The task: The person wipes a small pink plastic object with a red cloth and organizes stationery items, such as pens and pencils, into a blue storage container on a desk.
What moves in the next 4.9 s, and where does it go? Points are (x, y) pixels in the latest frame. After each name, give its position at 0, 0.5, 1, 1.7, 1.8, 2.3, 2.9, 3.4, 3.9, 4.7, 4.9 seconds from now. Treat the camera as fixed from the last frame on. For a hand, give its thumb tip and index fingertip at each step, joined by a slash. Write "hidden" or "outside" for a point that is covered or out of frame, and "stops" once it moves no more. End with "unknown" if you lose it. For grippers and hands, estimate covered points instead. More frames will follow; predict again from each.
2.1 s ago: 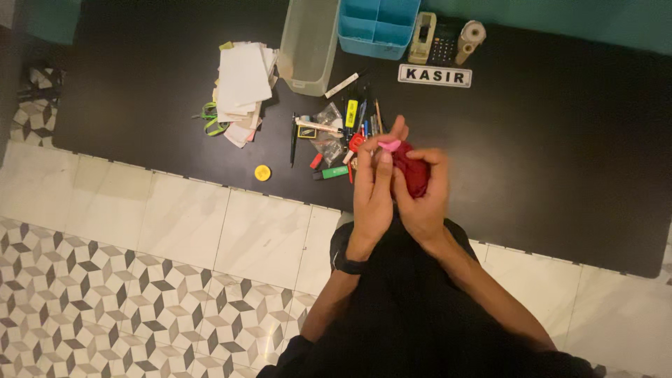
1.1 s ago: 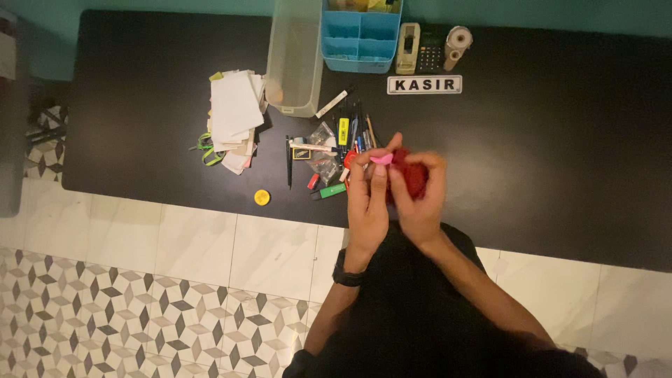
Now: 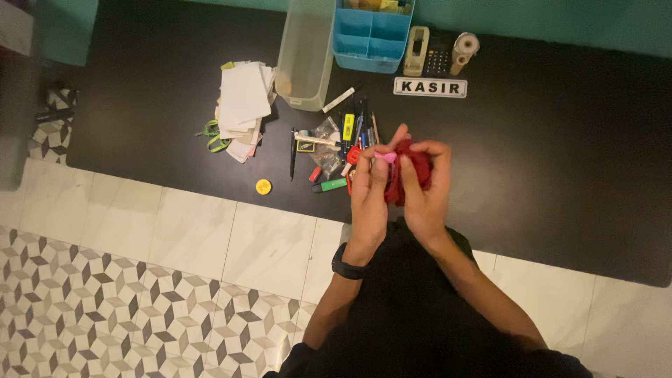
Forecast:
small pink plastic object: (386, 158) (391, 159) (387, 160) (389, 166) (385, 164) (394, 167) (395, 174) (392, 168) (381, 161) (365, 143) (360, 143)
red cloth: (412, 170) (414, 175) (410, 181) (416, 166) (411, 170) (417, 188) (414, 195) (412, 188) (407, 172) (395, 152) (404, 145)
left hand: (378, 161)/(392, 153) (380, 161)/(400, 147) (371, 161)/(397, 147) (376, 165)/(397, 151) (373, 161)/(395, 148) (380, 166)/(402, 155) (384, 167)/(399, 161) (381, 173)/(398, 157) (365, 167)/(393, 153) (347, 148)/(375, 137) (346, 149)/(369, 133)
right hand: (405, 162)/(415, 151) (405, 168)/(417, 158) (395, 175)/(410, 165) (403, 159)/(417, 150) (400, 164)/(415, 155) (403, 178)/(418, 169) (400, 187)/(415, 177) (399, 180)/(411, 171) (390, 163)/(410, 155) (380, 149)/(400, 140) (393, 135)/(412, 122)

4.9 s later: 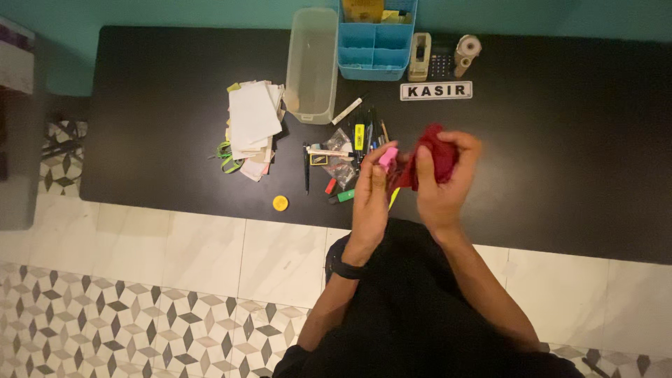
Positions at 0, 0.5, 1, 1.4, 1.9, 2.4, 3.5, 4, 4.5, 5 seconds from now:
small pink plastic object: (387, 158) (380, 162) (381, 145) (382, 134) (389, 136) (389, 138) (381, 130) (380, 133) (393, 149) (402, 157)
red cloth: (435, 158) (409, 152) (403, 154) (413, 149) (421, 135) (418, 129) (406, 145) (406, 138) (419, 133) (428, 147)
left hand: (375, 165)/(394, 146) (371, 160)/(387, 149) (371, 152)/(378, 141) (381, 145)/(373, 124) (384, 138)/(390, 115) (381, 140)/(391, 113) (379, 142)/(382, 118) (376, 140)/(379, 119) (399, 156)/(395, 127) (412, 166)/(407, 138)
right hand: (422, 149)/(442, 135) (394, 148)/(413, 133) (390, 151)/(406, 135) (397, 147)/(413, 130) (404, 133)/(425, 113) (404, 124)/(421, 108) (390, 140)/(407, 121) (390, 133)/(405, 118) (400, 130)/(418, 116) (410, 144)/(427, 130)

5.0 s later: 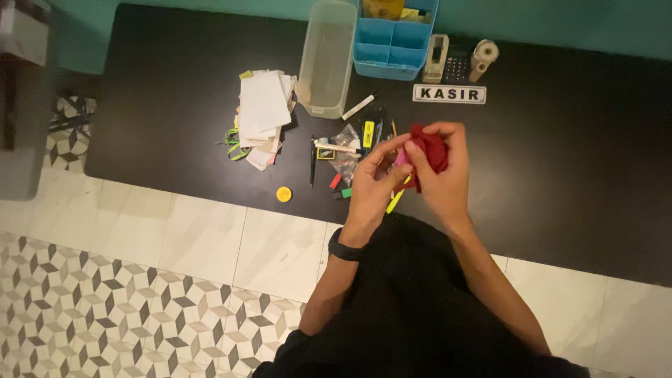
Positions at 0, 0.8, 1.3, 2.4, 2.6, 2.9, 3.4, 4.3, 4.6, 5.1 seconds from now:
small pink plastic object: (402, 159) (419, 199) (427, 184) (418, 167) (412, 167) (412, 161) (413, 166) (412, 171) (409, 174) (410, 168)
red cloth: (428, 150) (447, 187) (459, 173) (444, 168) (438, 172) (434, 179) (434, 181) (437, 182) (441, 176) (429, 183)
left hand: (412, 168)/(408, 140) (430, 212)/(420, 185) (428, 192)/(429, 167) (411, 166)/(419, 158) (401, 167)/(412, 159) (400, 168)/(410, 158) (404, 169)/(412, 158) (406, 175)/(406, 158) (408, 177)/(403, 174) (404, 176)/(407, 158)
right hand: (411, 146)/(429, 133) (429, 180)/(448, 168) (443, 163)/(457, 151) (431, 160)/(443, 148) (421, 169)/(433, 154) (414, 175)/(428, 156) (417, 179)/(427, 162) (422, 178)/(438, 163) (428, 169)/(441, 155) (416, 175)/(431, 164)

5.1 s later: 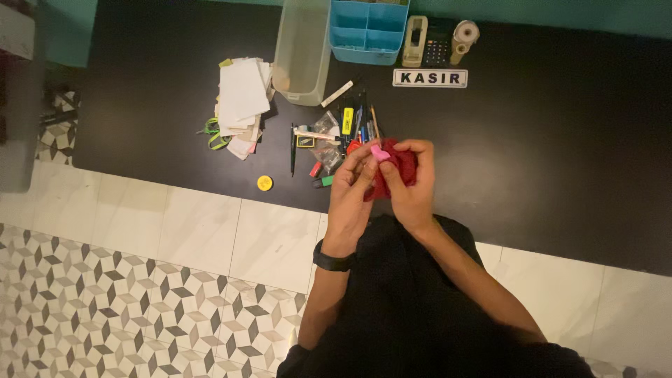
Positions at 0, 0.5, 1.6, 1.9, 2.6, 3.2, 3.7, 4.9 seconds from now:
small pink plastic object: (379, 153) (375, 151) (377, 126) (377, 114) (365, 106) (356, 108) (352, 104) (364, 116)
red cloth: (398, 168) (397, 162) (403, 118) (395, 125) (387, 108) (370, 129) (367, 125) (390, 103)
left hand: (373, 161)/(377, 143) (368, 157)/(375, 144) (372, 126)/(380, 112) (370, 118)/(379, 102) (359, 111)/(367, 100) (350, 110)/(356, 99) (345, 108)/(352, 98) (362, 118)/(362, 118)
right hand: (385, 160)/(400, 149) (380, 160)/(400, 144) (392, 110)/(407, 102) (382, 117)/(398, 108) (374, 101)/(391, 91) (355, 121)/(372, 109) (352, 116)/(367, 106) (381, 90)/(395, 85)

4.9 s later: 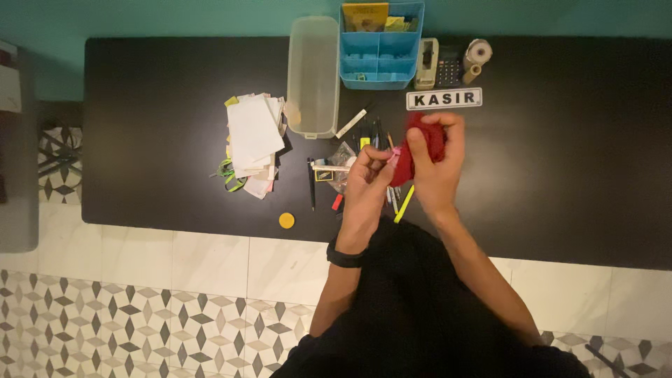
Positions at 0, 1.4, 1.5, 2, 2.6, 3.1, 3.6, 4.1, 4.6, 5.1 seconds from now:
small pink plastic object: (394, 158) (390, 166) (388, 161) (385, 155) (376, 161) (392, 160) (389, 170) (400, 170) (439, 163) (469, 162)
red cloth: (423, 145) (416, 150) (411, 160) (406, 172) (404, 179) (425, 166) (422, 169) (433, 171) (466, 168) (511, 157)
left hand: (393, 160)/(391, 159) (386, 153)/(391, 148) (380, 152)/(385, 146) (377, 155)/(383, 146) (372, 158)/(367, 150) (385, 174)/(388, 159) (387, 185)/(387, 170) (396, 187)/(398, 174) (435, 178)/(435, 164) (469, 176)/(465, 165)
right hand: (413, 133)/(426, 125) (403, 141)/(416, 133) (397, 153)/(411, 141) (386, 169)/(398, 151) (389, 168)/(399, 156) (406, 160)/(431, 148) (404, 165)/(434, 152) (419, 163)/(440, 160) (448, 167)/(474, 163) (495, 153)/(518, 150)

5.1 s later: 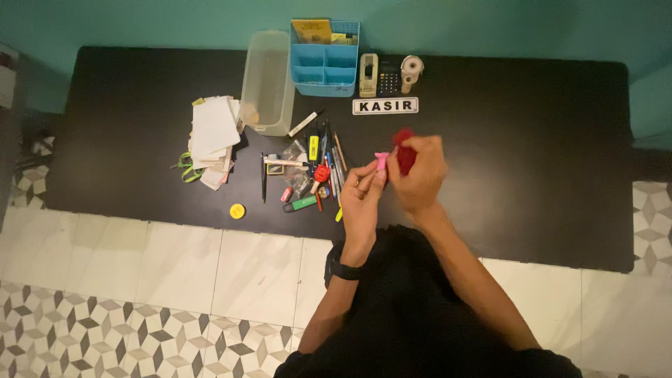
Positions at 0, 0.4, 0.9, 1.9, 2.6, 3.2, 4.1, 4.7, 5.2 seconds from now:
small pink plastic object: (381, 161) (386, 161) (388, 164) (371, 161) (353, 145) (338, 137) (334, 128) (316, 134) (312, 142)
red cloth: (404, 150) (408, 159) (413, 154) (396, 142) (370, 134) (355, 113) (351, 109) (320, 110) (315, 127)
left hand: (380, 173)/(380, 165) (382, 173)/(381, 164) (379, 169)/(386, 154) (367, 167)/(377, 162) (349, 154)/(358, 145) (339, 145)/(347, 140) (331, 136)/(340, 129) (316, 141)/(319, 129) (310, 148)/(314, 135)
right hand: (394, 148)/(406, 142) (399, 152)/(413, 148) (403, 147)/(415, 141) (386, 139)/(399, 134) (361, 129)/(371, 124) (348, 111)/(356, 103) (343, 101)/(352, 98) (313, 108)/(319, 101) (309, 125)/(315, 117)

